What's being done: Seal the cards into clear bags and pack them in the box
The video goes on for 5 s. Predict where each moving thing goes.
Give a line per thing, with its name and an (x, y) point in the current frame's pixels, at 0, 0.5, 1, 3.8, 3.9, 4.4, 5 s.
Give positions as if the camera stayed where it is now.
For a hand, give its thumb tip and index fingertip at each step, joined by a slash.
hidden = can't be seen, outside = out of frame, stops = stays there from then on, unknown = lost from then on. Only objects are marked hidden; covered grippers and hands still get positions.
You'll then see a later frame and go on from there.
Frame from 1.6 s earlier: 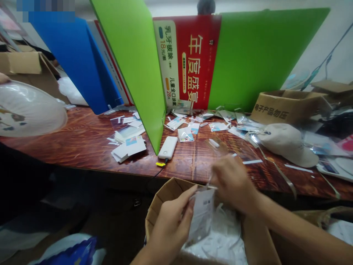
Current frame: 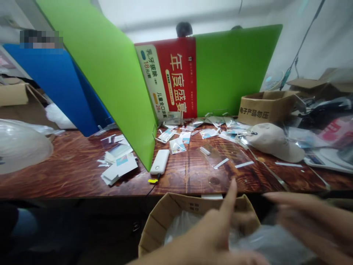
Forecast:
card in clear bag: (177, 146) (177, 138) (194, 144) (248, 235) (253, 244) (248, 257) (212, 246)
left hand: (247, 242)/(226, 178) (184, 139)/(180, 137) (194, 150)/(196, 142) (252, 223)/(249, 217) (256, 224)/(253, 218) (237, 222)/(245, 219) (203, 218)/(205, 196)

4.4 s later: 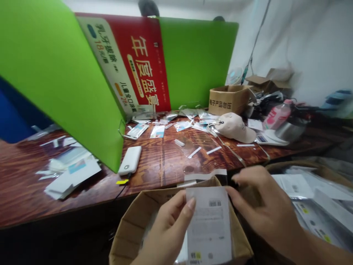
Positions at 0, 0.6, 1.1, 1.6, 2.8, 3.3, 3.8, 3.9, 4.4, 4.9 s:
card in clear bag: (208, 225) (177, 227) (154, 244) (122, 250) (201, 206) hidden hidden hidden hidden hidden
card in clear bag: (137, 131) (137, 131) (137, 131) (137, 131) (137, 131) (145, 132) (153, 133) (167, 150) (169, 185) (180, 197)
left hand: (198, 199)/(207, 195) (170, 205)/(174, 185) (145, 224)/(154, 203) (100, 235)/(111, 224) (200, 228)/(187, 173) unknown
right hand: (226, 187)/(228, 179) (178, 194)/(169, 189) (166, 174)/(165, 181) (172, 215)/(169, 210) (195, 193)/(182, 179) unknown

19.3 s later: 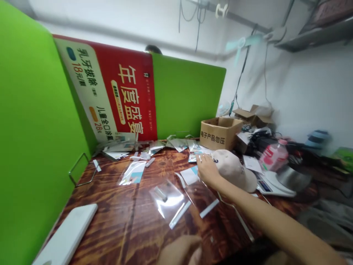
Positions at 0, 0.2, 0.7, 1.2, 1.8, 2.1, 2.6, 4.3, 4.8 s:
card in clear bag: (197, 158) (195, 157) (150, 227) outside hidden hidden hidden hidden hidden
card in clear bag: (196, 155) (195, 155) (144, 205) outside outside stops
right hand: (198, 169)/(198, 159) (190, 157)/(191, 152) (160, 220)/(147, 215) (156, 249)/(140, 252) unknown

